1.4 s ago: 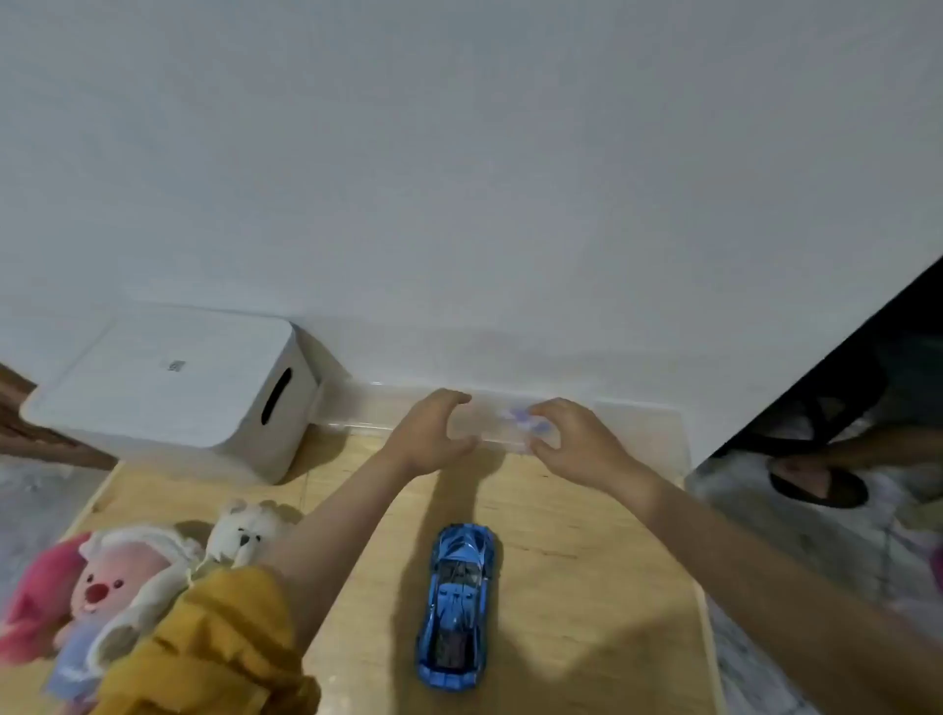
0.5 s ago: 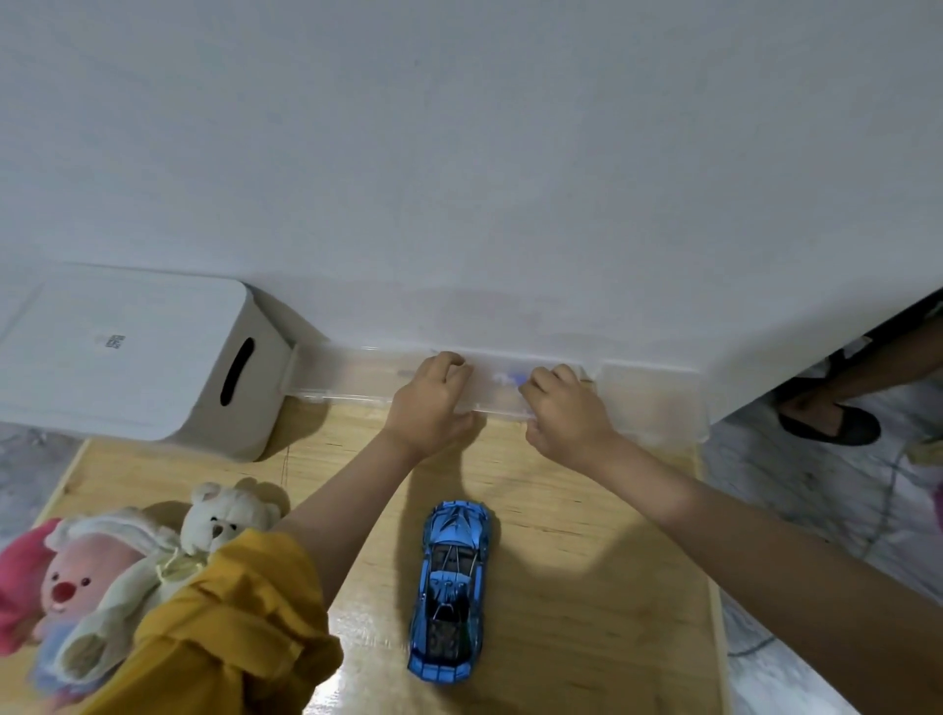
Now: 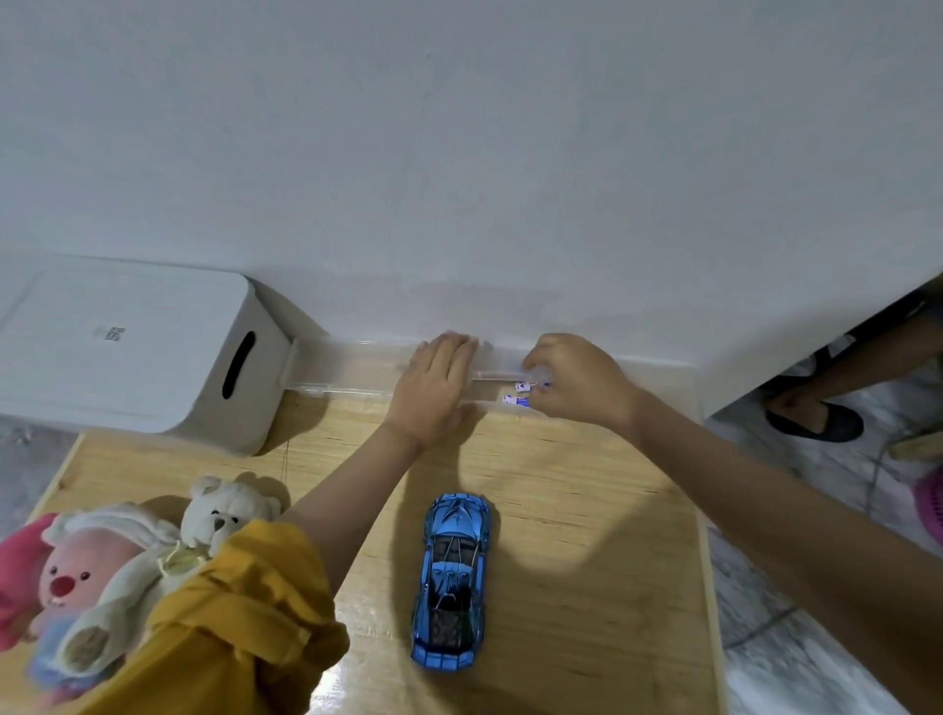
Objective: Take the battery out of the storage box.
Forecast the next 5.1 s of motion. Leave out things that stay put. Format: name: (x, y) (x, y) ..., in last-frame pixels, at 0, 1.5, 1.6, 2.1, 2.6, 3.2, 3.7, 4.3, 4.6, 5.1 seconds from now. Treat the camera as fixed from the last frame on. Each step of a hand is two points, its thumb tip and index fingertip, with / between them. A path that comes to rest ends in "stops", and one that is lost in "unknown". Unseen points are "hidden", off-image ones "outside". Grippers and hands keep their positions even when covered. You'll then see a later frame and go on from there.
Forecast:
bunch of three blue and white batteries: (519, 394) (509, 396) (514, 400) (524, 452) (526, 460) (535, 483) stops
left hand: (482, 413)/(463, 350) (470, 427)/(449, 321) (468, 428)/(449, 321) (467, 430)/(448, 323) (462, 428)/(451, 323) (474, 410)/(451, 343) (471, 411)/(460, 400) (414, 409)/(403, 369) (361, 393)/(333, 358) (342, 396)/(335, 361)
right hand: (534, 388)/(523, 367) (493, 393)/(513, 407) (492, 393)/(515, 404) (506, 456)/(526, 447) (507, 467)/(524, 435) (529, 367)/(532, 340) (530, 415)/(517, 396) (466, 405)/(466, 375) (396, 399)/(390, 367) (430, 423)/(419, 406)

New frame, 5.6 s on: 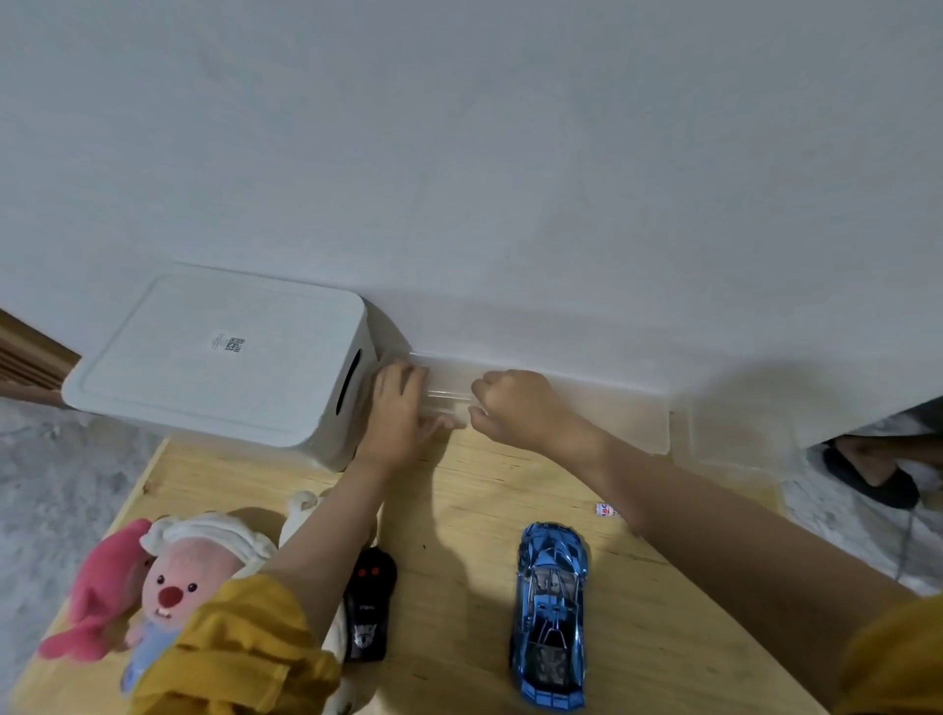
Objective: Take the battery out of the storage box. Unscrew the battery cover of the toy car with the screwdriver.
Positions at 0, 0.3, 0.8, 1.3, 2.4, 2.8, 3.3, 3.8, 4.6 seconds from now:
blue toy car: (551, 615) (551, 615) (551, 615) (551, 615) (551, 615) (564, 611) (596, 616) (606, 610) (644, 626)
small black screwdriver: hidden hidden hidden (481, 393) (579, 512) (634, 585) (662, 614) (690, 614) (755, 642)
black battery cover: hidden hidden hidden hidden hidden hidden hidden (620, 622) (662, 647)
left hand: (453, 418)/(424, 373) (460, 410)/(417, 343) (463, 420)/(408, 334) (469, 410)/(411, 336) (502, 494)/(466, 426) (614, 641)/(562, 536) (619, 644)/(583, 543) (609, 628)/(608, 556) (694, 703)/(625, 606)
right hand: (483, 419)/(498, 411) (481, 381)/(492, 366) (483, 388)/(489, 383) (506, 398)/(491, 397) (576, 516)/(572, 504) (638, 599)/(632, 587) (651, 614)/(640, 634) (675, 612)/(661, 634) (760, 657)/(774, 668)

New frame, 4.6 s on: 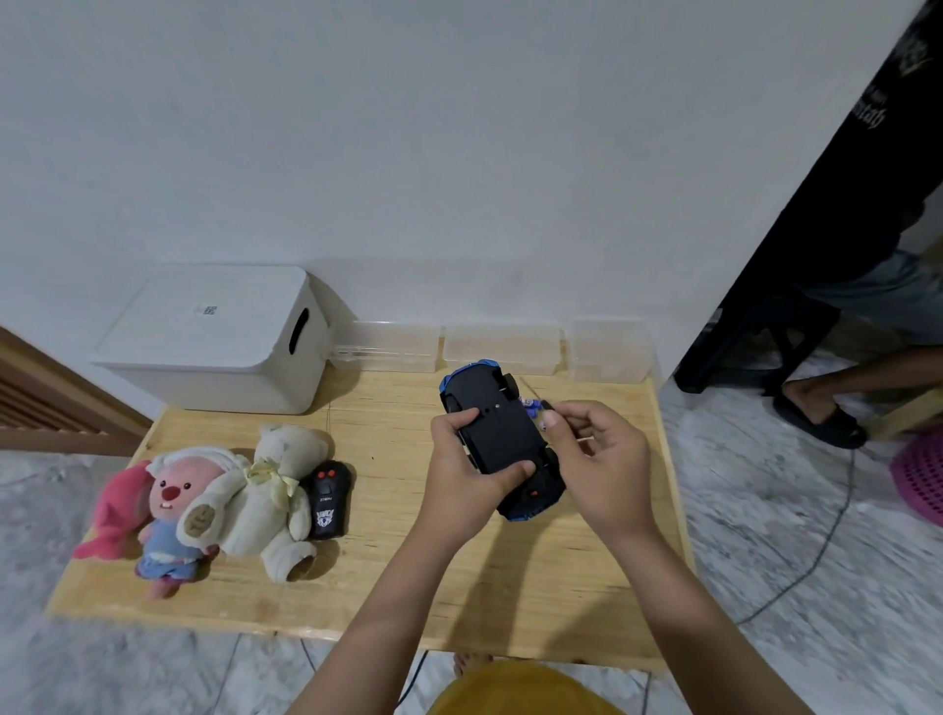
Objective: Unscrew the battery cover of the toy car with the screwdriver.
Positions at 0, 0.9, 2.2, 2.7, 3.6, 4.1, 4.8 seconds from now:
blue toy car: (502, 438) (513, 427) (483, 427) (489, 429) (473, 437) (471, 437) (461, 466)
small black screwdriver: (542, 402) (557, 394) (499, 373) (499, 365) (487, 371) (485, 369) (555, 473)
black battery cover: (504, 436) (517, 425) (478, 424) (484, 425) (466, 433) (462, 433) (456, 461)
left hand: (527, 468)/(478, 414) (550, 456)/(495, 402) (495, 453)/(458, 404) (502, 455)/(463, 406) (483, 458)/(446, 412) (476, 456)/(445, 415) (467, 478)/(437, 441)
right hand: (549, 414)/(547, 408) (566, 389)/(553, 383) (502, 371)/(507, 355) (495, 365)/(511, 346) (485, 374)/(492, 355) (481, 374)/(492, 355) (561, 475)/(569, 474)

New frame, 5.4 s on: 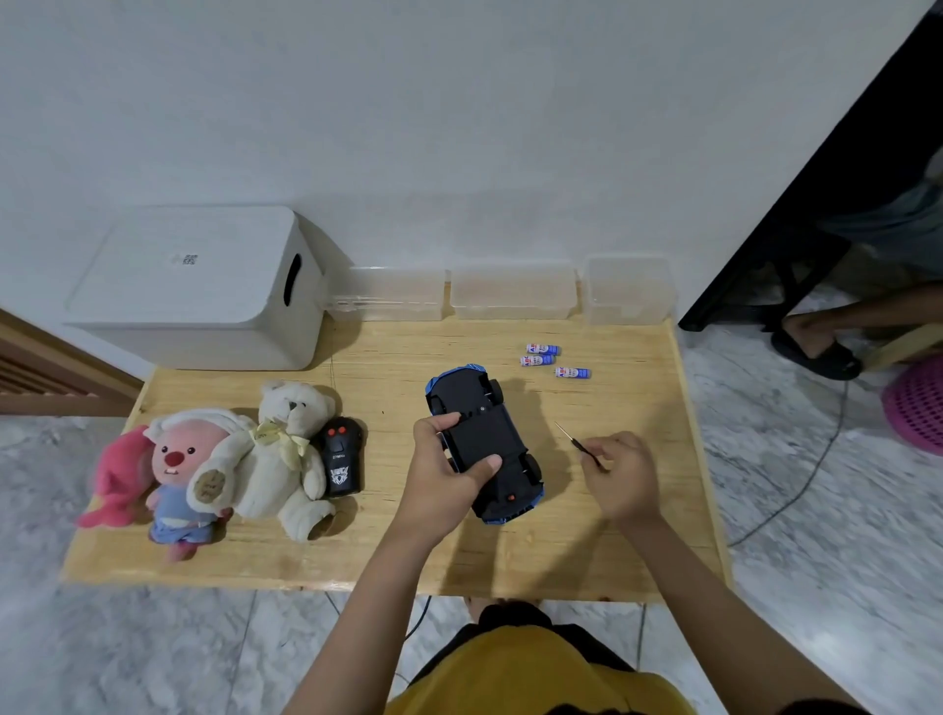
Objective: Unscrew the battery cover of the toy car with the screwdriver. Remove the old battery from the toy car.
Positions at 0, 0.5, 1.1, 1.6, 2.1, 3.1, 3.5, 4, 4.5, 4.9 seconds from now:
black battery cover: (485, 439) (493, 441) (496, 449) (580, 483) (581, 501) (569, 521) stops
blue and white AA battery: hidden hidden hidden (481, 443) (487, 445) (500, 426) (495, 419) (564, 445) (551, 440) (544, 448)
blue and white AA battery: hidden hidden hidden (488, 471) (492, 474) (507, 455) (500, 447) (501, 451) (500, 448) (493, 459)
blue and white AA battery: hidden hidden hidden (485, 456) (489, 459) (502, 441) (496, 434) (493, 438) (491, 438) (482, 453)
left hand: (494, 456)/(463, 418) (506, 459)/(475, 421) (507, 474)/(482, 424) (493, 483)/(474, 411) (496, 487)/(479, 414) (518, 476)/(483, 389) (513, 470)/(474, 383) (523, 482)/(470, 389) (516, 484)/(464, 389) (518, 498)/(461, 403)
right hand: (584, 458)/(584, 447) (519, 427)/(509, 398) (511, 442)/(513, 422) (595, 479)/(596, 463) (593, 496)/(593, 480) (513, 422)/(515, 420) (504, 409)/(516, 414) (549, 409)/(526, 412) (524, 433)/(513, 437) (498, 436)/(512, 439)

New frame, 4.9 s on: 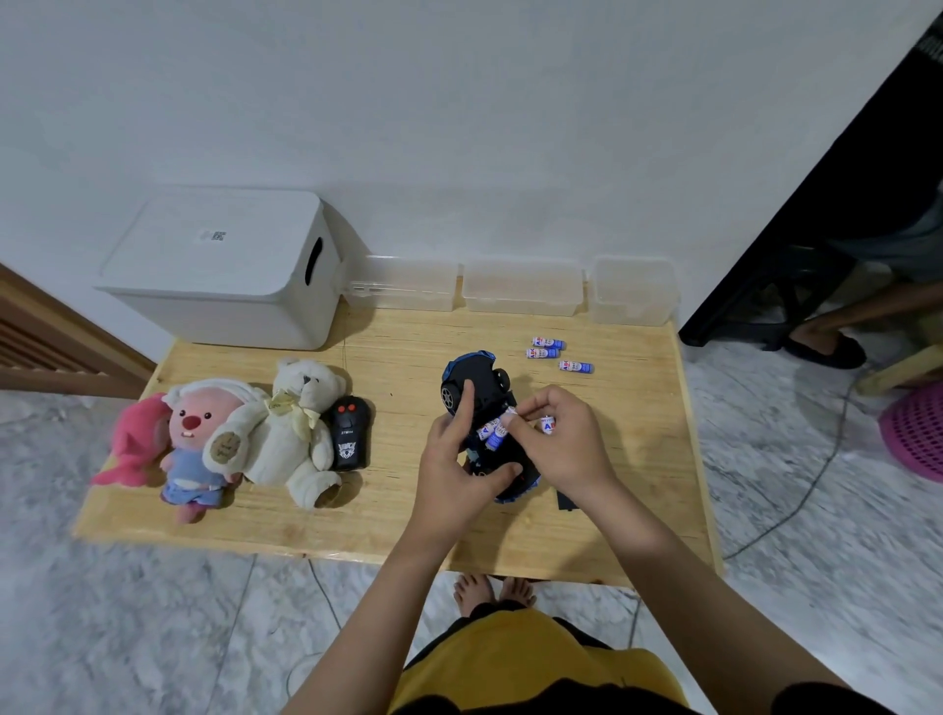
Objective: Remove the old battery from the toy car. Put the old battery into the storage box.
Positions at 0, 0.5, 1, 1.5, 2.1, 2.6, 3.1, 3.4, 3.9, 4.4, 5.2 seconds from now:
blue toy car: (489, 425) (489, 436) (497, 434) (493, 420) (489, 413) (484, 402) (484, 404) (476, 403) (486, 420) (478, 442) (462, 401)
blue and white AA battery: (547, 425) hidden hidden hidden hidden hidden hidden hidden (540, 418) (587, 386) (648, 344)
blue and white AA battery: (498, 433) (517, 441) (535, 448) (533, 436) (521, 425) (521, 421) (517, 421) (523, 422) (533, 414) (588, 381) (658, 337)
blue and white AA battery: (488, 427) (492, 439) (510, 438) (508, 422) (504, 414) (498, 403) (496, 405) (488, 407) (490, 400) (526, 394) (654, 325)
left hand: (520, 471)/(470, 379) (519, 482)/(469, 390) (533, 496)/(480, 390) (542, 492)/(477, 379) (528, 479)/(474, 372) (526, 468)/(469, 362) (520, 464)/(472, 363) (512, 462)/(463, 362) (502, 470)/(479, 382) (481, 482)/(474, 407) (601, 344)/(577, 293)
right hand: (504, 413)/(517, 414) (513, 410)/(510, 435) (499, 436)/(517, 419) (496, 426)/(517, 441) (502, 417)/(536, 437) (487, 409)/(503, 403) (487, 417)/(498, 416) (487, 412)/(494, 386) (495, 405)/(492, 395) (523, 398)/(516, 407) (611, 328)/(629, 327)

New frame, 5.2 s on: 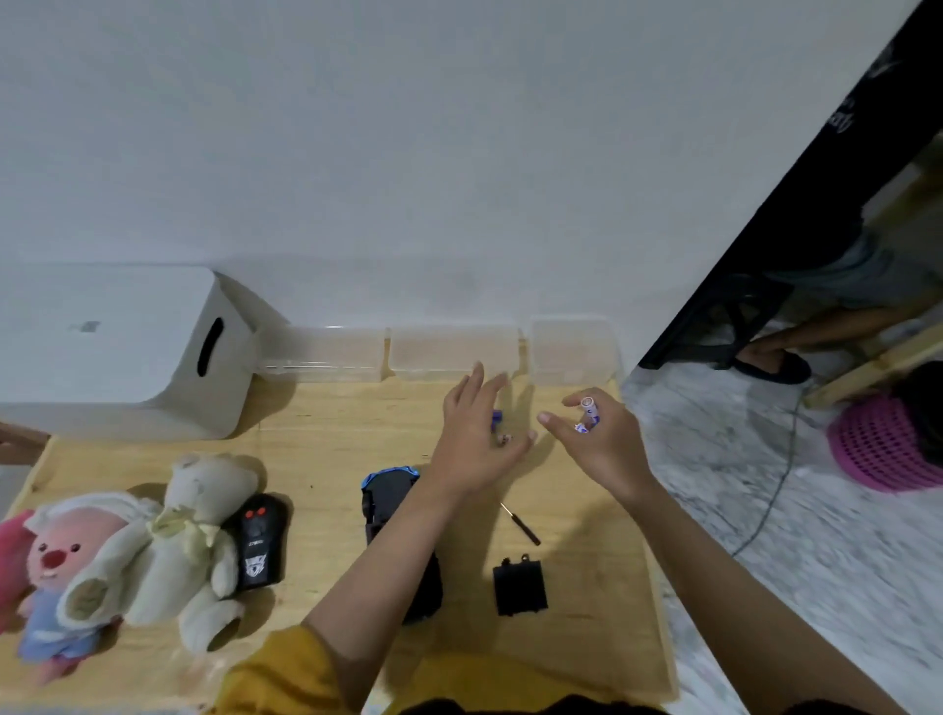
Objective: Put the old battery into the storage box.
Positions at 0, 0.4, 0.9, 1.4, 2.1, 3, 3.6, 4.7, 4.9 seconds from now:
small square clear plastic box: (573, 351) (573, 351) (577, 348) (577, 348) (580, 341) (579, 328) (575, 340) (582, 345) (581, 346)
blue and white AA battery: (582, 427) (619, 374) (622, 373) (622, 374) (647, 320) (569, 364) (573, 335) stops
blue and white AA battery: (592, 420) (612, 369) (619, 376) (618, 377) (643, 324) (585, 353) (556, 343) hidden hidden
blue and white AA battery: (588, 405) (600, 389) (611, 372) (612, 374) (637, 319) hidden hidden hidden hidden
left hand: (533, 430)/(506, 371) (554, 381)/(554, 340) (556, 379)/(554, 345) (557, 375)/(552, 345) (566, 378)/(548, 318) (576, 377)/(541, 283) (562, 382)/(551, 315) (545, 383)/(549, 353) (508, 399)/(494, 348)
right hand: (542, 411)/(563, 405) (587, 372)/(595, 340) (589, 373)/(596, 345) (591, 374)/(595, 348) (599, 324)/(616, 298) (553, 355)/(560, 340) (595, 334)/(589, 319) (576, 382)/(568, 357) (548, 397)/(548, 376)

